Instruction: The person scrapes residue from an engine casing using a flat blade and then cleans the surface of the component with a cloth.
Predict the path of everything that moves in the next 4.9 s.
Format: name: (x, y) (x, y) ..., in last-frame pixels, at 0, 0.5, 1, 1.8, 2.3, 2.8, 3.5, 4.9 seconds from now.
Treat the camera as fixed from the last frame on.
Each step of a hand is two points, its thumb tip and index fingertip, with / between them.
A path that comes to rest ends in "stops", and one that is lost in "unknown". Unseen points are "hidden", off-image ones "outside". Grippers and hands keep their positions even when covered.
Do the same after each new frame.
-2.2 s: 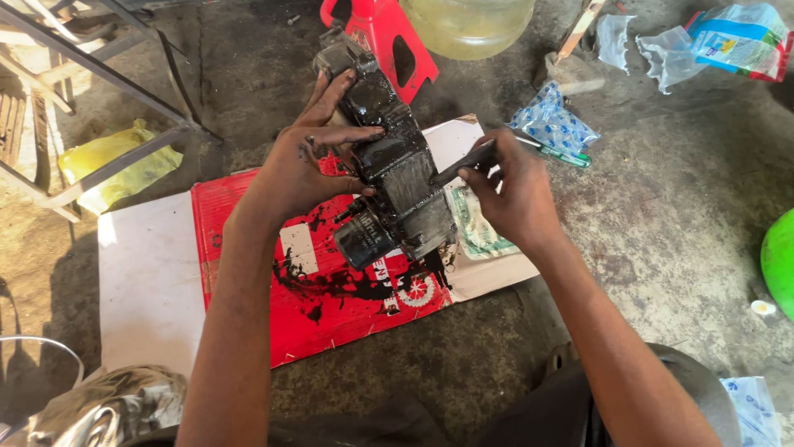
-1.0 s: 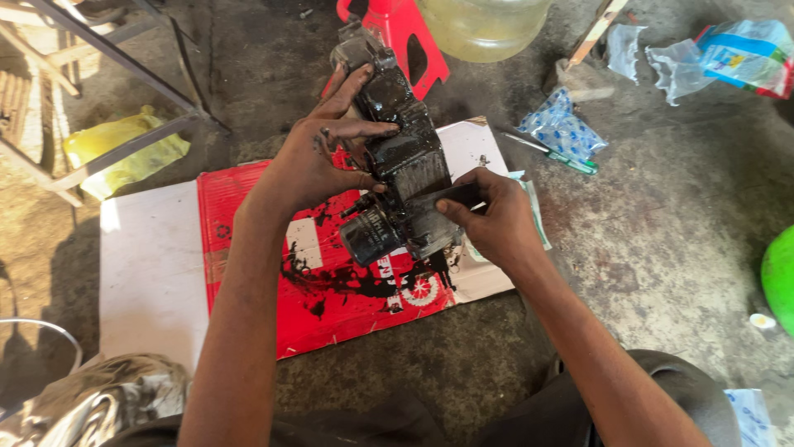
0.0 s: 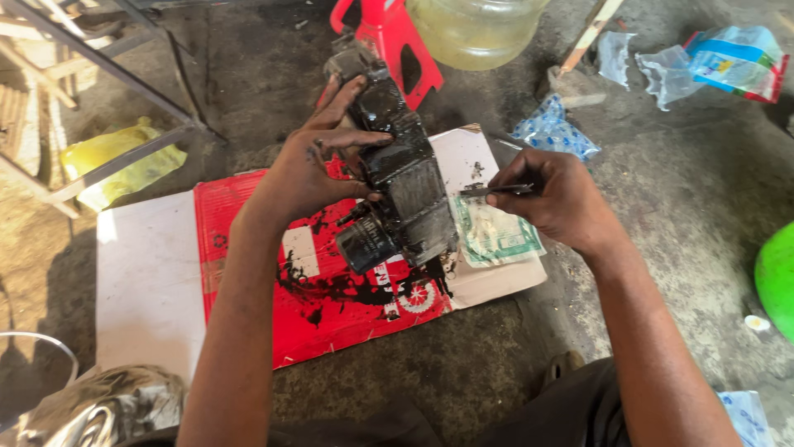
flat metal scraper blade: (496, 190) (464, 205) (465, 201) (475, 203) (473, 208) (471, 192) (467, 215) (458, 231)
left hand: (369, 204)/(389, 139) (372, 204)/(392, 138) (374, 202)/(393, 138) (373, 202)/(390, 137) (368, 191)/(378, 123) (370, 198)/(384, 132) (380, 204)/(395, 141) (381, 204)/(393, 139)
right hand: (488, 203)/(498, 195) (463, 207)/(461, 197) (468, 204)/(467, 195) (479, 208)/(477, 198) (478, 211)/(475, 201) (471, 207)/(473, 197) (460, 222)/(464, 213) (441, 240)/(452, 233)

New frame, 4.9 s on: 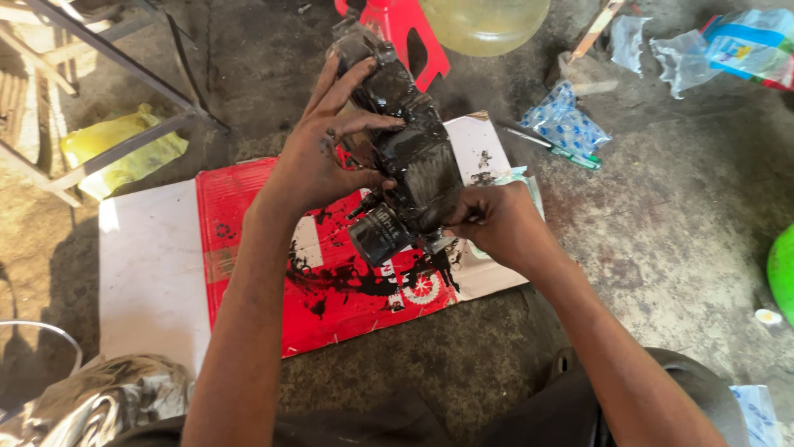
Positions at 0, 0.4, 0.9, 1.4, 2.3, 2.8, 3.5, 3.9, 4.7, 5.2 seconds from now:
black oily engine casing with oil filter: (402, 142) (403, 143) (401, 145) (400, 141) (372, 194) (366, 191) (376, 184) (369, 189) (362, 180) (357, 187)
flat metal scraper blade: (464, 221) (445, 212) (438, 221) (432, 232) (514, 135) (473, 162) (465, 171) (472, 138) (471, 123) (462, 165)
left hand: (386, 192)/(399, 124) (383, 195)/(400, 129) (383, 193)/(398, 129) (384, 193)/(399, 127) (363, 155)/(329, 59) (349, 162)/(287, 73) (381, 146)/(345, 68) (361, 159)/(305, 62) (362, 161)/(310, 64) (352, 162)/(315, 79)
right hand: (447, 230)/(458, 223) (447, 218)/(456, 213) (445, 228)/(456, 223) (439, 239)/(448, 235) (537, 136)/(527, 127) (485, 163)/(487, 159) (477, 175)/(475, 165) (481, 144)/(482, 134) (475, 118)/(479, 122) (455, 161)/(474, 175)

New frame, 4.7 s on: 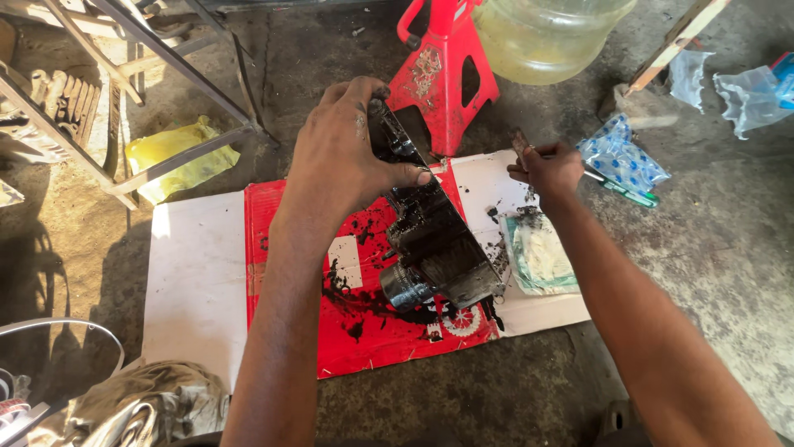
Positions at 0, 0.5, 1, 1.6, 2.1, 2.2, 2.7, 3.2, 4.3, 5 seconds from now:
black oily engine casing with oil filter: (419, 205) (411, 210) (422, 215) (445, 210) (465, 207) (463, 207) (460, 204) stops
flat metal scraper blade: (522, 149) (510, 190) (516, 231) (549, 179) (535, 190) (531, 192) (547, 186) (532, 177) (542, 165) (533, 220)
left hand: (421, 186)/(380, 90) (409, 185)/(381, 103) (378, 219)/(408, 127) (400, 206)/(392, 157) (446, 213)/(422, 154) (446, 211)/(422, 154) (441, 209)/(426, 149) (438, 202)/(424, 149) (440, 207)/(424, 149) (433, 196)/(421, 144)
right hand: (527, 144)/(531, 148) (503, 186)/(521, 202) (536, 221)/(538, 214) (574, 177)/(581, 177) (540, 196)/(563, 161) (535, 195)/(556, 168) (524, 189)/(563, 161) (518, 198)/(541, 178) (521, 188)/(549, 179) (516, 209)/(528, 208)

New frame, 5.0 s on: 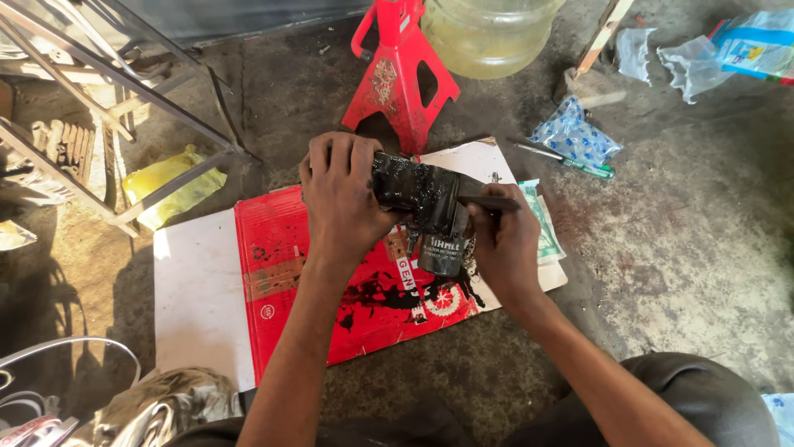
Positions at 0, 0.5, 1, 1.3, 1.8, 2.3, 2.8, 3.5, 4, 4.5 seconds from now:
flat metal scraper blade: (488, 202) (490, 181) (493, 165) (490, 156) (477, 196) (484, 178) (497, 174) (489, 195) (488, 187) (495, 173)
right hand: (471, 195)/(482, 193) (471, 185)/(484, 183) (473, 191)/(484, 197) (472, 184)/(486, 183) (460, 207)/(471, 202) (463, 192)/(473, 188) (472, 197)/(473, 197) (475, 196)/(474, 196) (469, 209)/(472, 215) (480, 192)/(478, 181)

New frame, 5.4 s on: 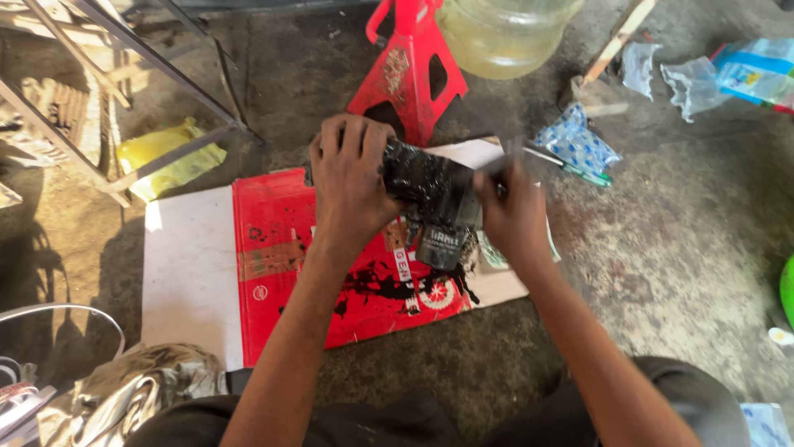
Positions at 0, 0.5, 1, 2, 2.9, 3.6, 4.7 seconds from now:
flat metal scraper blade: (495, 166) (490, 152) (480, 180) (493, 155) (496, 158) (503, 151) (486, 196)
right hand: (477, 175)/(489, 178) (478, 175)/(488, 184) (465, 193)/(477, 197) (473, 179)/(485, 187) (477, 185)/(485, 192) (480, 172)/(486, 185) (474, 200)/(483, 207)

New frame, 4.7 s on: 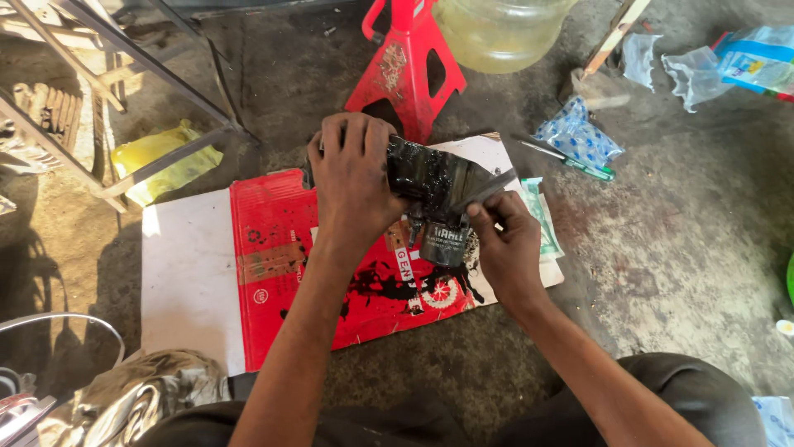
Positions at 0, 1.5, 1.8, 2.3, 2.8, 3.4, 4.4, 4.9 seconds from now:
flat metal scraper blade: (484, 191) (498, 173) (492, 174) (505, 175) (505, 179) (487, 174) (502, 168) (503, 170)
right hand: (472, 196)/(481, 203) (482, 174)/(494, 168) (477, 175)/(491, 174) (482, 170)/(497, 170) (480, 172)/(496, 172) (467, 169)/(483, 163) stops

